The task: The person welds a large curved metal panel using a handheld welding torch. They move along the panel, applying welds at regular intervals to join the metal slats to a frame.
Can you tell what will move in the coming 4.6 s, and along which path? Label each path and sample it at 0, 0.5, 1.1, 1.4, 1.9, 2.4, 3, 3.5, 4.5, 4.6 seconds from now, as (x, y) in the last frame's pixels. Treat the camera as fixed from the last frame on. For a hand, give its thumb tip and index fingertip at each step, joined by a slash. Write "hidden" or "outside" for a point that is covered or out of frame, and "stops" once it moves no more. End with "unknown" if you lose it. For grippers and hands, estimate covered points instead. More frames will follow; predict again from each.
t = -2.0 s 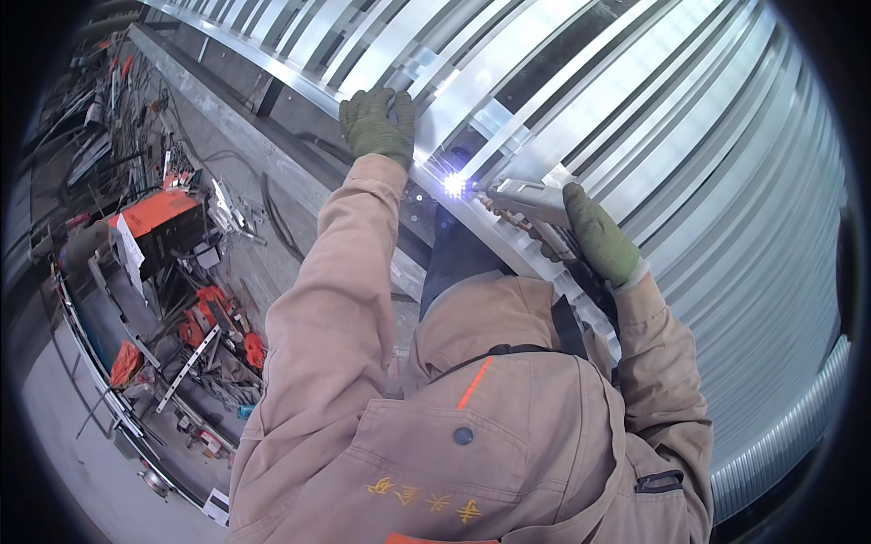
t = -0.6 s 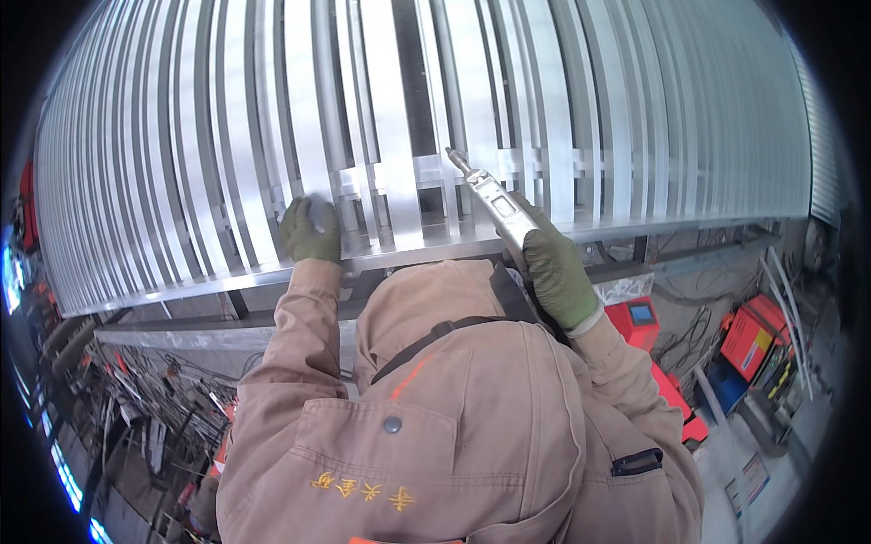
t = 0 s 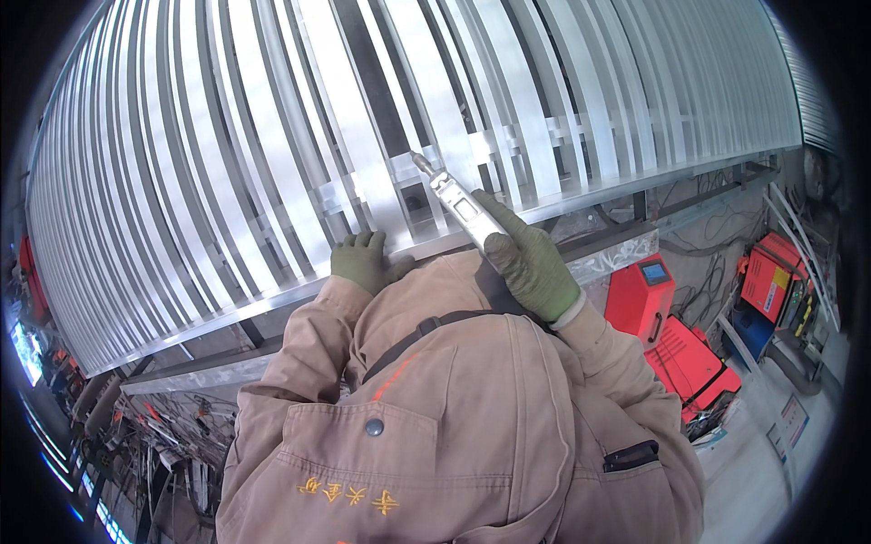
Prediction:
silver handheld welding torch: (463, 208) (466, 214) (458, 220) (447, 220) (446, 220) (436, 224) (428, 228) (423, 231) stops
left hand: (409, 265)/(381, 235) (414, 266)/(388, 228) (408, 255)/(411, 236) (410, 259)/(409, 242) (414, 259)/(410, 241) (412, 255)/(410, 242) (412, 257)/(423, 224) (425, 244)/(431, 226) (428, 241)/(432, 236) (429, 241)/(433, 236)
right hand: (483, 240)/(481, 194) (486, 246)/(483, 198) (478, 254)/(475, 203) (465, 254)/(464, 206) (451, 241)/(461, 214) (438, 238)/(448, 219) (432, 245)/(444, 223) (425, 249)/(441, 221) stops

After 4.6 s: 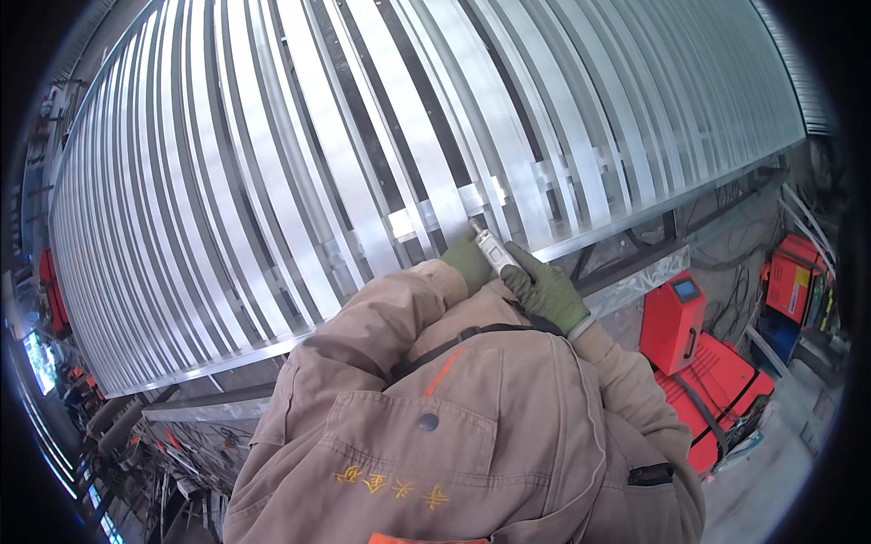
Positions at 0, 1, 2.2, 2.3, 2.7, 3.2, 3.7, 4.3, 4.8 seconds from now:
silver handheld welding torch: (497, 256) (498, 254) (585, 133) (595, 109) (590, 43) (509, 196) (495, 221) stops
left hand: (490, 269)/(493, 265) (497, 266)/(499, 264) (469, 297)/(466, 288) (497, 318)/(495, 315) (459, 301)/(458, 312) (351, 314)/(387, 313) stops
right hand: (503, 268)/(509, 245) (502, 273)/(509, 244) (654, 95)/(585, 137) (669, 70)/(591, 113) outside/(590, 34) (507, 153)/(518, 199) (490, 189)/(507, 215) (487, 189)/(509, 222) (491, 192)/(513, 223)

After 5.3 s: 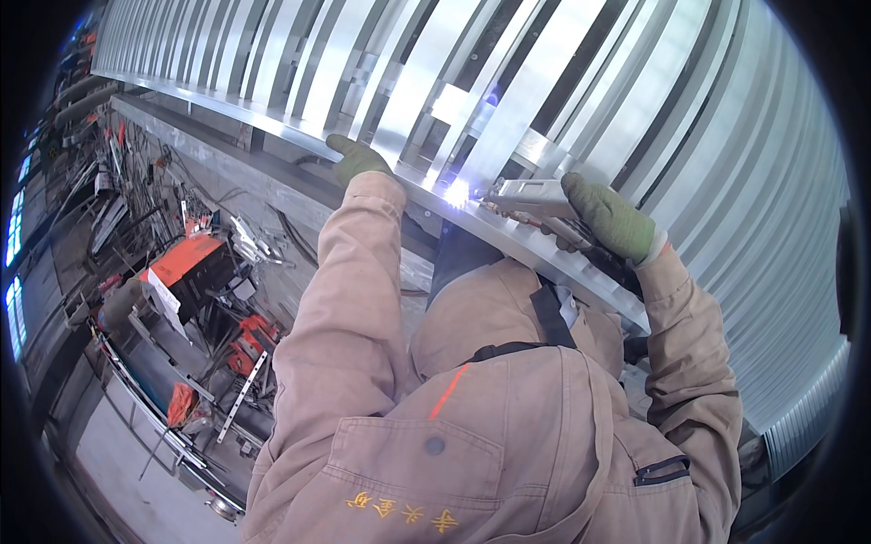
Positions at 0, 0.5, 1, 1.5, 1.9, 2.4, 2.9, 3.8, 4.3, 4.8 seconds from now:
silver handheld welding torch: (535, 197) (540, 203) (547, 208) (553, 214) (572, 232) (613, 266) (601, 291) (606, 302) stops
left hand: (328, 138)/(360, 163) (327, 137)/(358, 160) (325, 139)/(354, 162) (328, 140)/(347, 163) (337, 141)/(336, 156) (347, 131)/(368, 153) (534, 128)/(525, 108) (572, 149)/(529, 135) stops
right hand: (563, 173)/(544, 212) (569, 181)/(548, 222) (575, 186)/(552, 227) (582, 195)/(558, 227) (606, 233)/(581, 241) (632, 314)/(604, 267) (612, 350)/(605, 283) (614, 361)/(610, 302) (608, 356)/(610, 297) (609, 357)/(608, 295)

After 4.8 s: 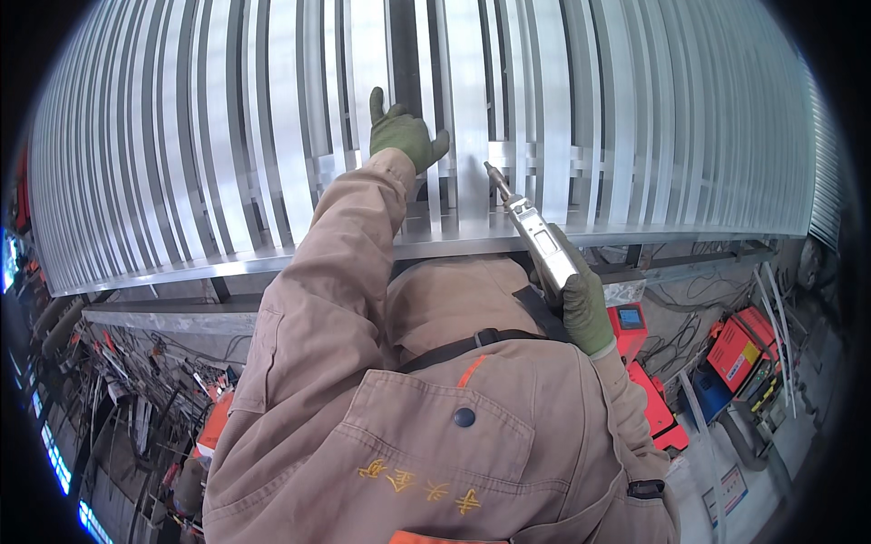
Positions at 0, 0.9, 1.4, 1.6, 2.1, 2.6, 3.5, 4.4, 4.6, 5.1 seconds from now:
silver handheld welding torch: (539, 238) (585, 221) (509, 202) (495, 201) (492, 201) (491, 200) (532, 207) (574, 226) (570, 229) (575, 233)
left hand: (444, 134)/(410, 152) (442, 134)/(409, 156) (440, 139)/(409, 156) (440, 140)/(408, 157) (442, 139)/(410, 159) (440, 139)/(409, 159) (439, 139)/(408, 155) (440, 178)/(428, 163) (447, 226)/(436, 220) (459, 241)/(443, 231)
right hand: (574, 281)/(551, 230) (650, 208)/(592, 216) (534, 185)/(526, 204) (513, 178)/(504, 201) (506, 178)/(495, 203) (504, 179)/(493, 203) (555, 195)/(536, 203) (594, 256)/(577, 219) (582, 262)/(575, 215) (584, 268)/(579, 218)

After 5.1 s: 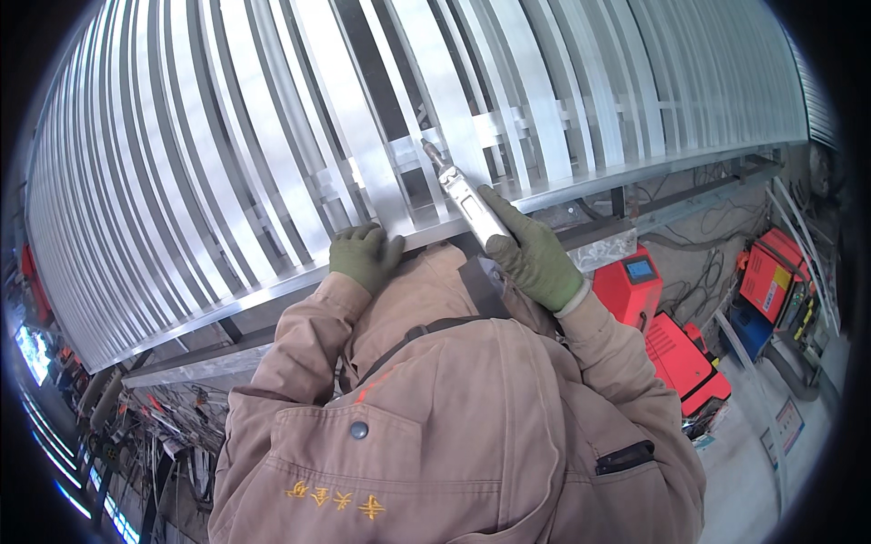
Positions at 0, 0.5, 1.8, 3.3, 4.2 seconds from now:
silver handheld welding torch: (474, 208) (463, 216) (439, 229) (430, 251) (456, 250)
left hand: (396, 242)/(383, 236) (455, 242)/(447, 204) (438, 237)/(436, 216) (421, 240)/(427, 215) (392, 244)/(388, 238)
right hand: (482, 244)/(487, 189) (476, 257)/(481, 192) (448, 275)/(460, 206) (426, 309)/(463, 230) (465, 302)/(479, 228)

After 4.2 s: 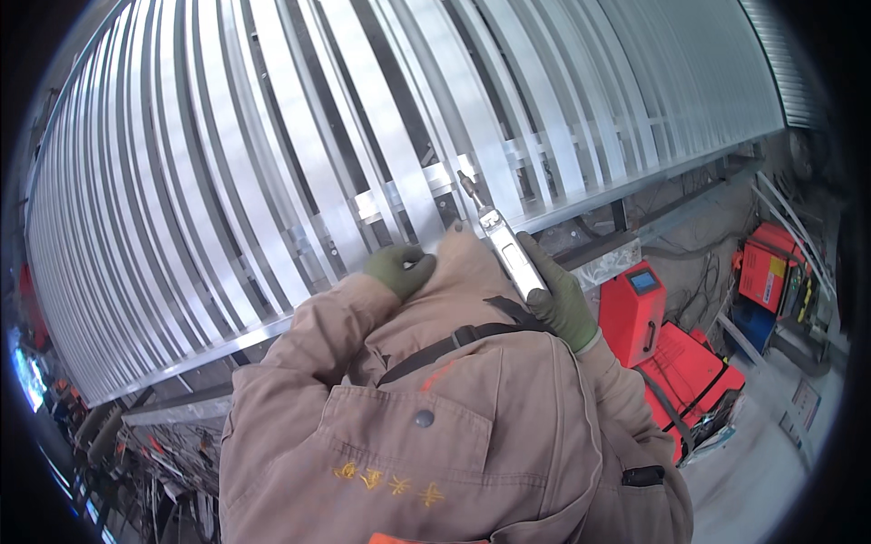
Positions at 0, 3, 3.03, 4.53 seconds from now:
silver handheld welding torch: (510, 253) (463, 162) (462, 165) (455, 192)
left hand: (432, 264)/(424, 260) (345, 295)/(346, 310) (345, 293)/(348, 306) (344, 281)/(358, 288)
right hand: (528, 293)/(523, 236) (460, 114)/(474, 161) (459, 118)/(474, 165) (446, 153)/(461, 189)

